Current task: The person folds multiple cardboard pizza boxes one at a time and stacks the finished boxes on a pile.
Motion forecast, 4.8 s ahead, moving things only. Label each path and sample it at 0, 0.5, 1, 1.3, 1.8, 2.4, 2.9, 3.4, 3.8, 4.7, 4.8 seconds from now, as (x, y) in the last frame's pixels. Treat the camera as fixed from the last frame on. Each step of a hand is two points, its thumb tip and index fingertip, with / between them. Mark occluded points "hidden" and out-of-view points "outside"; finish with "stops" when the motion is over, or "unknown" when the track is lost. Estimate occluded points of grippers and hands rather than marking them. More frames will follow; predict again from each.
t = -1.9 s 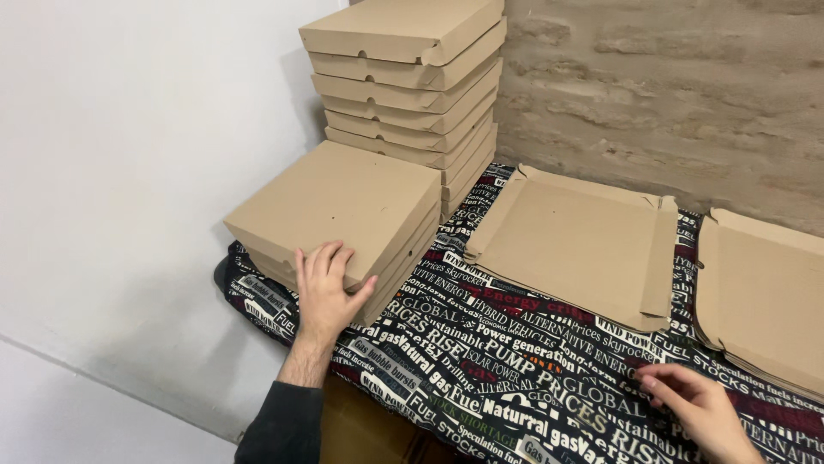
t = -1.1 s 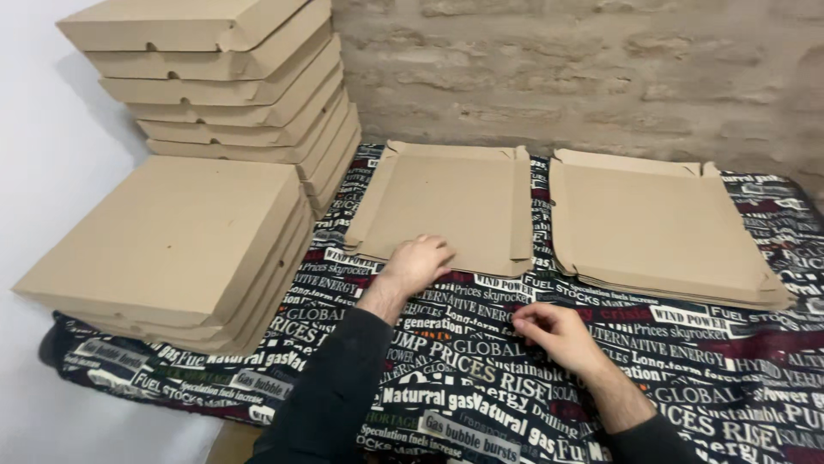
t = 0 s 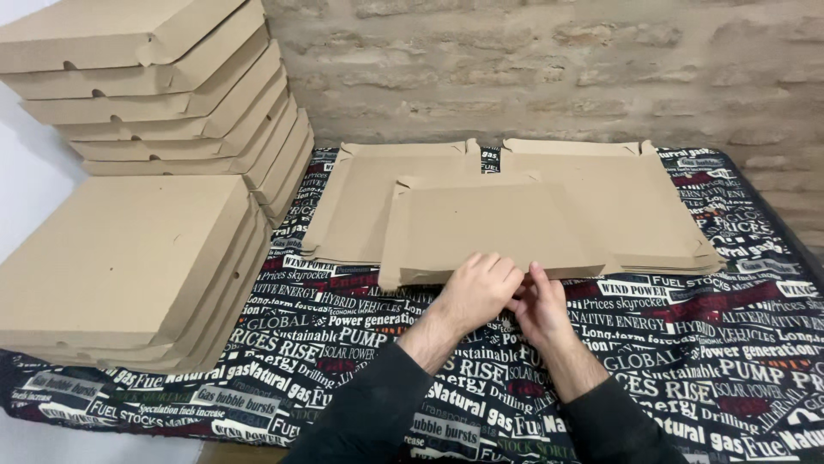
cardboard pizza box base: (487, 228) (516, 230) (509, 232) (507, 229) (504, 230) (504, 254) (505, 346) (487, 263) (467, 241) (465, 285) (473, 250)
left hand: (523, 286)/(510, 280) (436, 308)/(429, 263) (432, 286)/(431, 279) (424, 283)/(420, 280) (431, 287)/(425, 288) (396, 284)/(396, 281) (360, 285)/(362, 282) (383, 271)/(383, 253) (393, 266)/(388, 257) (353, 252)/(368, 247) (342, 264)/(359, 259)
right hand: (530, 264)/(526, 275) (573, 252)/(567, 262) (557, 255)/(551, 263) (559, 255)/(552, 262) (550, 258)/(545, 262) (648, 263)/(600, 239) (624, 249)/(588, 242) (595, 241)/(579, 248) (549, 257)/(551, 253) (567, 255)/(554, 260) (577, 250)/(563, 255)

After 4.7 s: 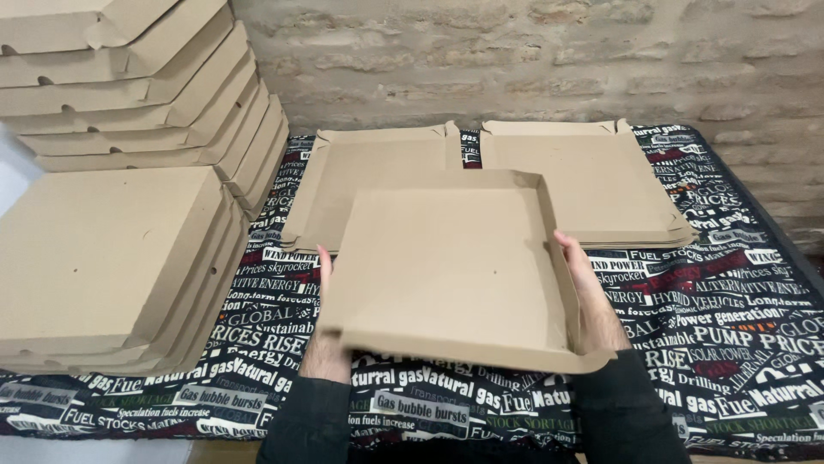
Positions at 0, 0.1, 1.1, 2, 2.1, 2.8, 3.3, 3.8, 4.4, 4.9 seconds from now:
cardboard pizza box base: (451, 268) (458, 233) (487, 207) (380, 203) (375, 217) (401, 203) stops
cardboard pizza box lid: (582, 178) (582, 178) (582, 178) (582, 178) (582, 178) (576, 175) (578, 171) (583, 162) (634, 183) (649, 186)
left hand: (335, 240)/(350, 235) (324, 254)/(341, 247) (451, 296)/(440, 287) (343, 285)/(302, 248) (342, 289)/(306, 261) (372, 286)/(362, 267) (396, 286)/(393, 273) (422, 280)/(422, 271) (502, 226)/(493, 224) (521, 239)/(514, 228)
right hand: (550, 234)/(537, 240) (559, 229)/(546, 235) (537, 234)/(539, 229) (479, 199)/(478, 206) (456, 217)/(466, 220) (539, 242)/(547, 223) (551, 243)/(559, 233) (584, 209)/(586, 200) (594, 232)/(603, 223) (590, 238)/(601, 226)

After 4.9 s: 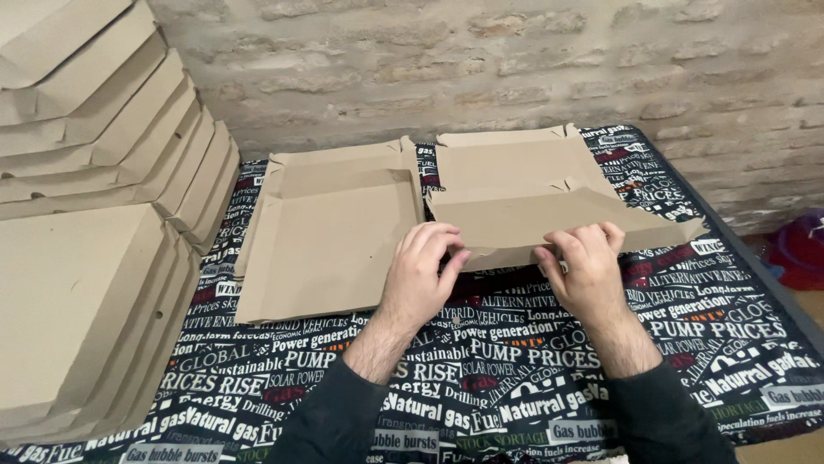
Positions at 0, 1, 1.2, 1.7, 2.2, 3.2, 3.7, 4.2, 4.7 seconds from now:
cardboard pizza box lid: (541, 224) (498, 241) (461, 240) (469, 212) (457, 214) (438, 255) (444, 219) (463, 226) (455, 219)
left hand: (471, 255)/(463, 245) (380, 288)/(369, 283) (355, 269)/(346, 253) (418, 288)/(412, 286) (417, 289)/(413, 288) (343, 286)/(340, 285) (421, 304)/(406, 266) (430, 307)/(425, 306) (433, 304)/(428, 303)
right hand: (539, 248)/(547, 236) (587, 225)/(566, 231) (571, 213)/(550, 220) (518, 241)/(519, 236) (516, 241)/(517, 238) (577, 238)/(518, 220) (522, 240)/(509, 229) (522, 238)/(524, 235) (506, 243)/(511, 239)

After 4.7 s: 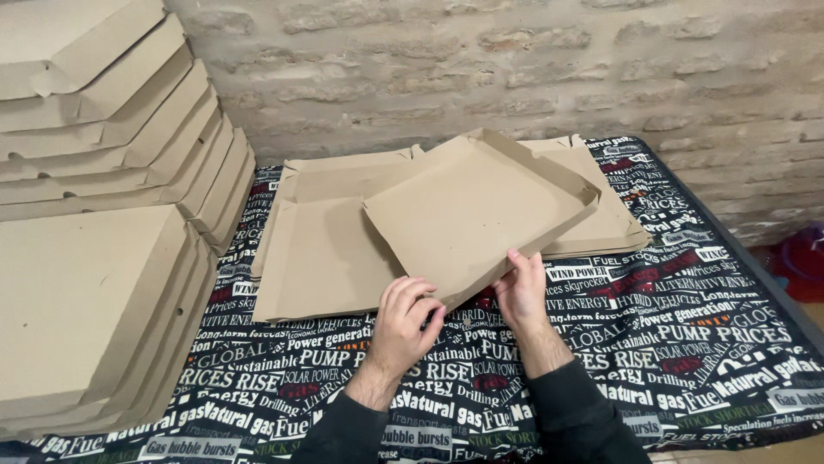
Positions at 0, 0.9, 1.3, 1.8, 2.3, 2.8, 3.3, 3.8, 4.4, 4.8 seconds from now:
cardboard pizza box base: (324, 253) (324, 253) (324, 253) (324, 253) (324, 253) (324, 253) (324, 253) (308, 259) (285, 263) (281, 277)
cardboard pizza box lid: (476, 215) (480, 223) (459, 235) (479, 206) (479, 204) (489, 195) (517, 121) (380, 121) (337, 165) (332, 201)
left hand: (444, 306)/(439, 305) (406, 297)/(404, 293) (355, 287)/(360, 274) (441, 304)/(437, 295) (438, 301)/(434, 299) (411, 296)/(402, 288) (304, 331)/(276, 295) (301, 326)/(275, 296) stops
right hand: (514, 249)/(518, 245) (586, 241)/(540, 221) (551, 242)/(530, 246) (524, 247)/(518, 237) (521, 248)/(514, 238) (534, 248)/(532, 235) (539, 158)/(556, 134) (410, 158)/(415, 126) (356, 181)/(356, 154) (338, 215)/(339, 197)

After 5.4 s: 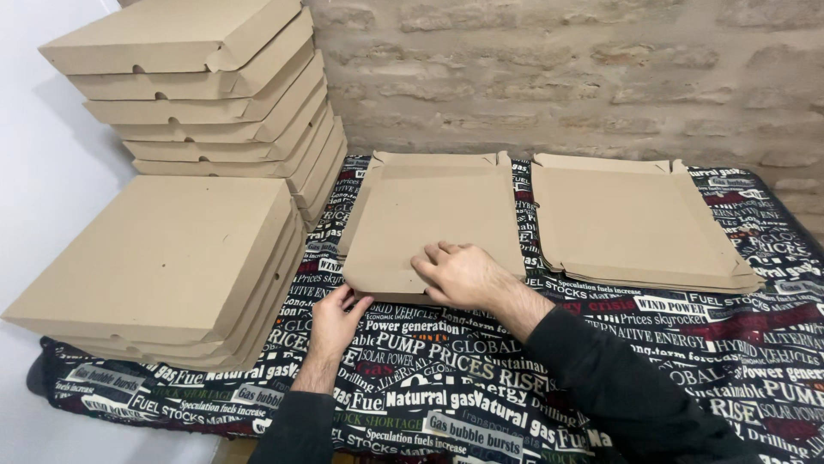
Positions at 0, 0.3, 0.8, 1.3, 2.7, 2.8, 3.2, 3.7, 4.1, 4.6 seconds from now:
cardboard pizza box lid: (434, 232) (438, 233) (441, 235) (443, 233) (439, 233) (438, 234) (439, 232) (440, 235) (443, 225) (412, 226)
left hand: (372, 302)/(356, 281) (370, 303)/(351, 277) (371, 309)/(362, 269) (374, 308)/(364, 266) (467, 314)/(474, 274) (491, 301)/(504, 276) (503, 297)/(504, 272) (503, 308)/(509, 285) (415, 276)/(427, 299) (368, 281)/(367, 283)
right hand: (427, 289)/(418, 263) (434, 296)/(418, 269) (495, 307)/(485, 266) (508, 303)/(514, 263) (526, 295)/(527, 276) (521, 299)/(521, 281) (513, 292)/(515, 286) (522, 279)/(518, 276) (526, 278)/(520, 277) (540, 277)/(507, 292)

